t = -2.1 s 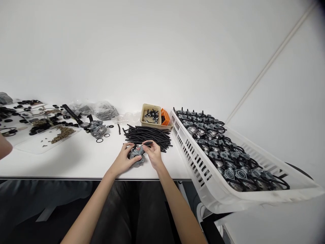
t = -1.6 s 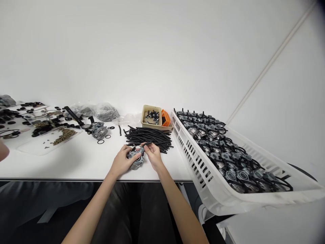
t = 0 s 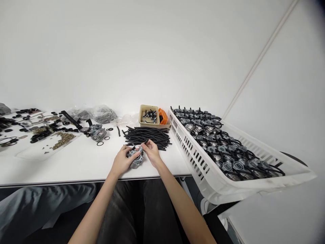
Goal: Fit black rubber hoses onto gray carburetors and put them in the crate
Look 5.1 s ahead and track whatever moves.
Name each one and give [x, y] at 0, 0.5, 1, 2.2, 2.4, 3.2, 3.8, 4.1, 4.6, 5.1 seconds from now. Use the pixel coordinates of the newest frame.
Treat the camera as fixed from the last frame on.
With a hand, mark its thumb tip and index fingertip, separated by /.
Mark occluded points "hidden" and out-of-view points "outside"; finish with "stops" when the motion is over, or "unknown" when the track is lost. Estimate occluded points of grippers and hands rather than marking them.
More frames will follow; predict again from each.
right hand: [141, 144]/[145, 145] [144, 143]/[138, 146] [140, 147]/[140, 145] [142, 148]/[145, 148] [141, 147]/[142, 146] [143, 146]/[144, 148] [141, 148]/[139, 145] [139, 147]/[139, 146] [142, 149]/[142, 148] [140, 148]/[138, 145]

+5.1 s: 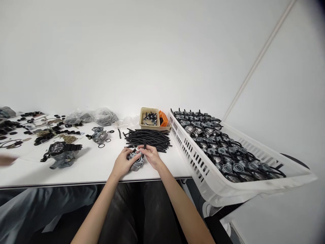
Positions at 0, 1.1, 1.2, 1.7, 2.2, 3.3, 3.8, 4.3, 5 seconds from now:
gray carburetor: [136, 160] [136, 160] [136, 160] [136, 160] [136, 160] [136, 160] [136, 160] [118, 148] [117, 148]
short black rubber hose: [145, 146] [145, 146] [145, 146] [145, 146] [145, 146] [145, 147] [144, 147] [120, 134] [119, 134]
left hand: [140, 154]/[137, 155] [139, 154]/[137, 155] [140, 154]/[136, 155] [139, 154]/[137, 155] [139, 154]/[137, 155] [139, 154]/[136, 156] [139, 153]/[136, 156] [108, 145]/[122, 144] [110, 143]/[117, 144]
right hand: [140, 150]/[139, 147] [140, 150]/[139, 147] [140, 150]/[139, 148] [143, 151]/[146, 152] [140, 150]/[139, 147] [141, 150]/[140, 149] [142, 151]/[139, 149] [150, 144]/[148, 141] [160, 135]/[156, 130]

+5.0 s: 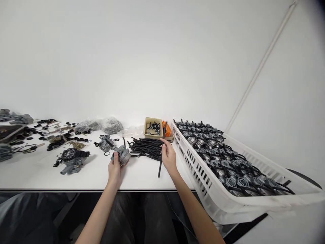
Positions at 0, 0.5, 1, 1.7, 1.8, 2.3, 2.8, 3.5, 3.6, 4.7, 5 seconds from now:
gray carburetor: [122, 156] [127, 157] [128, 155] [129, 157] [129, 157] [129, 157] [129, 157] [128, 158] [128, 156] [131, 158] [130, 159]
long black rubber hose: [162, 153] [164, 160] [160, 166] [159, 177] [159, 178] [142, 194] [142, 195] [138, 199] [138, 199] [160, 182] [160, 185]
left hand: [116, 151]/[122, 152] [130, 154]/[125, 154] [131, 154]/[124, 156] [132, 154]/[124, 157] [133, 154]/[124, 158] [133, 153]/[124, 158] [133, 154]/[123, 157] [133, 154]/[123, 157] [133, 155]/[122, 157] [120, 153]/[126, 149] unknown
right hand: [163, 145]/[159, 140] [159, 155]/[160, 161] [147, 164]/[147, 164] [140, 169]/[144, 173] [139, 170]/[143, 173] [135, 170]/[133, 172] [133, 169]/[128, 170] [133, 169]/[129, 171] [134, 168]/[130, 173] [140, 164]/[141, 176] [138, 165]/[140, 177]

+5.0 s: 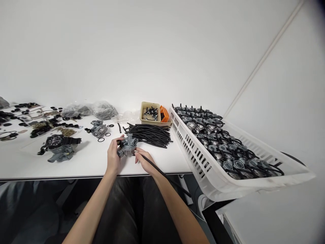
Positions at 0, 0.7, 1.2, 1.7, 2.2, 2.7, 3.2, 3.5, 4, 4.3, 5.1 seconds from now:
gray carburetor: [126, 145] [123, 146] [122, 148] [121, 149] [121, 149] [122, 148] [120, 148] [125, 152] [127, 154] [127, 154] [127, 157]
long black rubber hose: [158, 169] [156, 168] [158, 164] [152, 177] [144, 175] [143, 174] [157, 152] [142, 150] [140, 149] [140, 148] [128, 144]
right hand: [136, 151]/[137, 163] [133, 153]/[133, 164] [136, 149]/[137, 161] [133, 152]/[134, 163] [132, 154]/[131, 160] [133, 154]/[131, 160] [142, 151]/[143, 150] [139, 151]/[140, 149] [137, 154]/[145, 147] [137, 155]/[141, 145] [137, 158]/[136, 146]

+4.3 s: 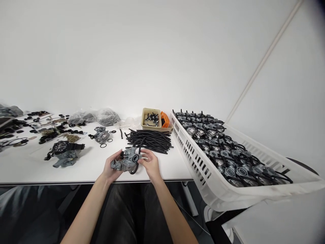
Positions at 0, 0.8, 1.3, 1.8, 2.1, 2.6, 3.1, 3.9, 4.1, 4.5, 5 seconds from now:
long black rubber hose: [139, 154] [128, 150] [128, 150] [125, 152] [125, 159] [130, 157] [133, 156] stops
left hand: [123, 151]/[126, 153] [124, 152]/[128, 152] [122, 149]/[130, 152] [124, 151]/[129, 154] [128, 156]/[133, 150] [129, 153]/[123, 143] [129, 152]/[123, 143] [130, 153]/[125, 143] stops
right hand: [136, 161]/[141, 151] [136, 164]/[136, 152] [136, 164]/[136, 152] [136, 163]/[136, 152] [137, 161]/[136, 152] [142, 155]/[141, 155] [136, 162]/[134, 160] [136, 162]/[133, 160] [136, 162]/[133, 160] [139, 161]/[133, 162] [141, 160]/[135, 162]

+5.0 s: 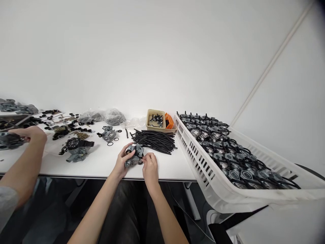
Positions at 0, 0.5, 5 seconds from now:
gray carburetor: [134, 155] [128, 155] [235, 134]
long black rubber hose: [139, 157] [134, 156] [241, 133]
left hand: [135, 150]/[133, 143] [126, 149]/[131, 147] unknown
right hand: [146, 159]/[141, 160] [150, 151]/[149, 149] [240, 138]/[241, 130]

